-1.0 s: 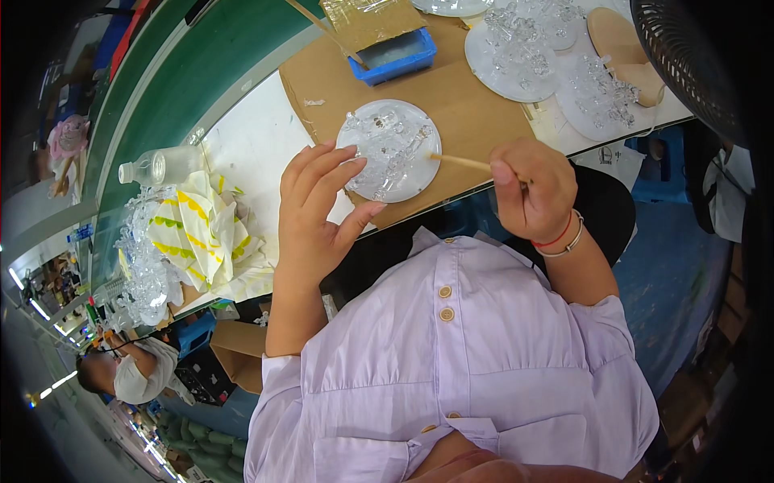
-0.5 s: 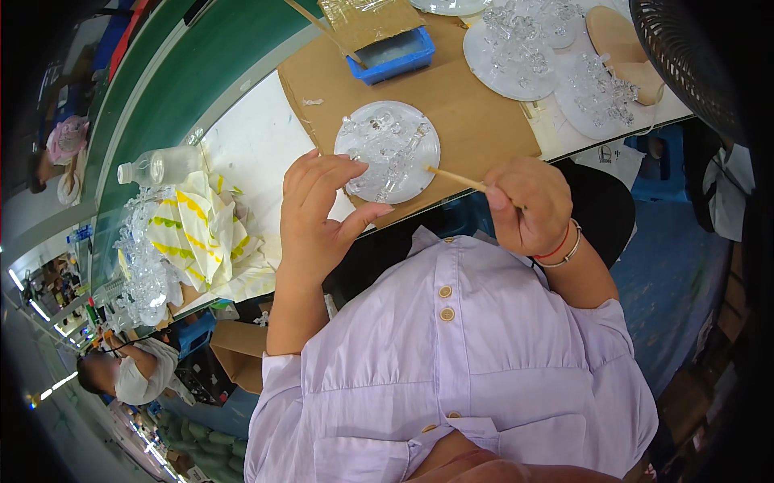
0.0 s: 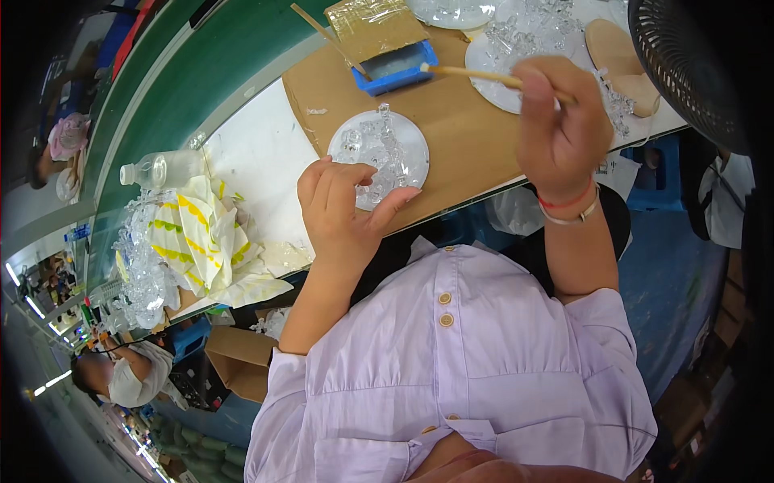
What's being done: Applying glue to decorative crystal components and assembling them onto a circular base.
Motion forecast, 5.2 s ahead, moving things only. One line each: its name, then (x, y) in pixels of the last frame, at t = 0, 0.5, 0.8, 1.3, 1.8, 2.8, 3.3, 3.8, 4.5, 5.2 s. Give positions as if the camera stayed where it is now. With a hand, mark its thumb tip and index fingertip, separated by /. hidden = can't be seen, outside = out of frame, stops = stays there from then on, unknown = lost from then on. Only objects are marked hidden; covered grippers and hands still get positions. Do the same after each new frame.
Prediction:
wooden glue stick: (498, 78) (437, 39) (472, 48) (482, 157) (469, 165) (469, 146) (478, 156) (497, 140) (443, 36) (484, 164)
left hand: (410, 190)/(374, 176) (410, 199)/(372, 179) (403, 205)/(373, 175) (387, 203)/(360, 176) (375, 199)/(362, 185) (375, 202)/(362, 188) (390, 194)/(376, 183) (385, 191)/(374, 180) (387, 190)/(380, 182) (394, 179)/(383, 170)
right hand: (513, 73)/(526, 72) (439, 20)/(451, 23) (487, 35)/(494, 34) (502, 150)/(504, 148) (481, 159)/(486, 156) (477, 131)/(483, 127) (487, 150)/(492, 147) (512, 134)/(514, 129) (435, 22)/(447, 25) (497, 162)/(501, 159)

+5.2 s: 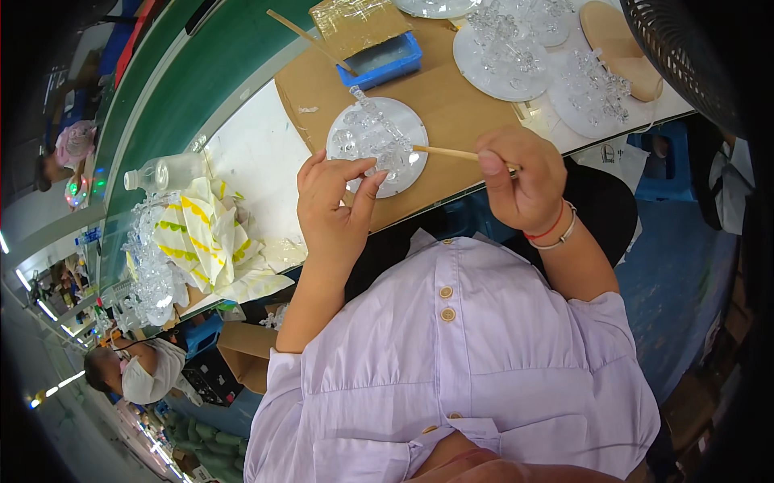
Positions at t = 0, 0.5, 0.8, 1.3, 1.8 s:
wooden glue stick: (467, 156) (465, 141) (469, 133) (476, 142) (484, 142)
left hand: (381, 174)/(370, 167) (382, 174)/(373, 166) (390, 172)/(382, 165) (389, 171)/(387, 164) unknown
right hand: (481, 153)/(485, 150) (477, 138)/(483, 137) (487, 131)/(488, 132) (492, 139)/(495, 137) (500, 137)/(504, 135)

